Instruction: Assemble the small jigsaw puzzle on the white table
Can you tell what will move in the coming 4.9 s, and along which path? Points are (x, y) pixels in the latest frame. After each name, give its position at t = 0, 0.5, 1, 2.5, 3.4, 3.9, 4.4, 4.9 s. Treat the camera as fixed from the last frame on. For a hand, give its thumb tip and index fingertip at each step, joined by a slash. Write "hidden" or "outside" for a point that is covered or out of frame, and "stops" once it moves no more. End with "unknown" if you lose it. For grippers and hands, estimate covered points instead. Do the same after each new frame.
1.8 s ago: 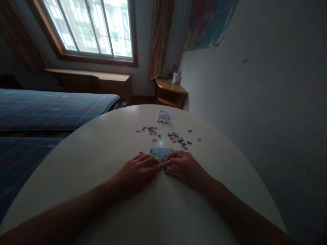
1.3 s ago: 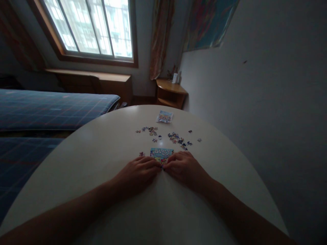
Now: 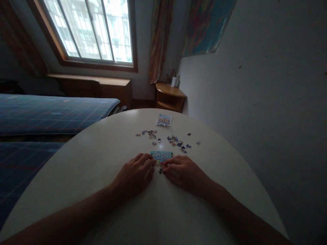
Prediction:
left hand: (152, 168)/(157, 164) (151, 163)/(152, 153) (150, 168)/(157, 160) stops
right hand: (167, 174)/(164, 174) (167, 175)/(163, 174) (167, 177)/(164, 174) (167, 171)/(163, 167) (173, 156)/(174, 146) (173, 157)/(176, 147) (183, 149)/(188, 140) (196, 149)/(196, 152)

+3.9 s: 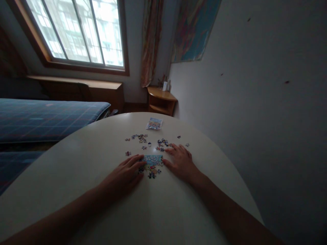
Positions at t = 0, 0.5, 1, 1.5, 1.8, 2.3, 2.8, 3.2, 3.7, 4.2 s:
greenish patterned jigsaw piece: hidden hidden hidden (161, 184) (160, 184) (155, 188) (153, 185) (152, 183) stops
left hand: (140, 173)/(146, 164) (140, 173)/(146, 164) (140, 173)/(147, 164) (141, 173)/(147, 165) (142, 174)/(151, 166) (146, 179)/(152, 181) stops
right hand: (163, 160)/(166, 150) (173, 151)/(178, 143) (186, 151)/(186, 154) (169, 187)/(163, 189) (165, 187)/(163, 185) (160, 189)/(158, 186) (156, 186)/(155, 183) (157, 183)/(155, 181) stops

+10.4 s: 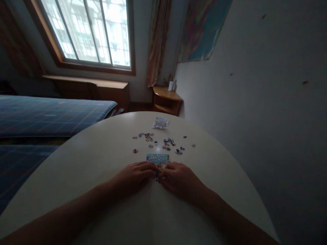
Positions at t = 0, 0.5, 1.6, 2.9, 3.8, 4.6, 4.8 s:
blue and white jigsaw piece: (168, 149) (168, 149) hidden (164, 148) (163, 147) (175, 173) (175, 173)
right hand: (162, 180)/(159, 179) (177, 159)/(174, 158) (156, 140)/(158, 139) (165, 145)/(163, 142) (163, 147)/(163, 147) (179, 176)/(171, 175) (180, 177)/(176, 170)

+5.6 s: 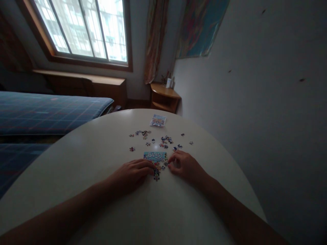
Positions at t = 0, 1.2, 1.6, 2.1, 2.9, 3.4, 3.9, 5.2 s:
dark blue jigsaw piece: (176, 149) (176, 149) (176, 149) (176, 149) (176, 149) (176, 149) (173, 173) (168, 170)
right hand: (170, 166)/(169, 164) (169, 167)/(165, 167) (170, 167)/(165, 166) (170, 167)/(165, 167) (169, 162)/(163, 156) (176, 164)/(173, 164) (176, 177)/(171, 172) (172, 172)/(169, 169)

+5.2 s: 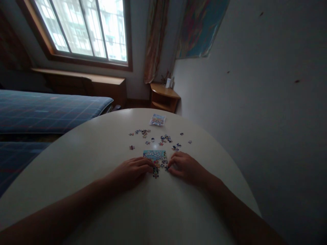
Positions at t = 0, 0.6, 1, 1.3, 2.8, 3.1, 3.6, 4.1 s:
left hand: (147, 171)/(154, 174) (146, 171)/(154, 174) (146, 170)/(154, 173) (146, 171)/(154, 173) (146, 170)/(157, 168) stops
right hand: (171, 171)/(168, 168) (170, 168)/(168, 165) (168, 167)/(165, 164) (168, 167)/(165, 166) (170, 162)/(164, 161) (170, 163)/(163, 161) (168, 166)/(164, 165) (165, 165)/(164, 165)

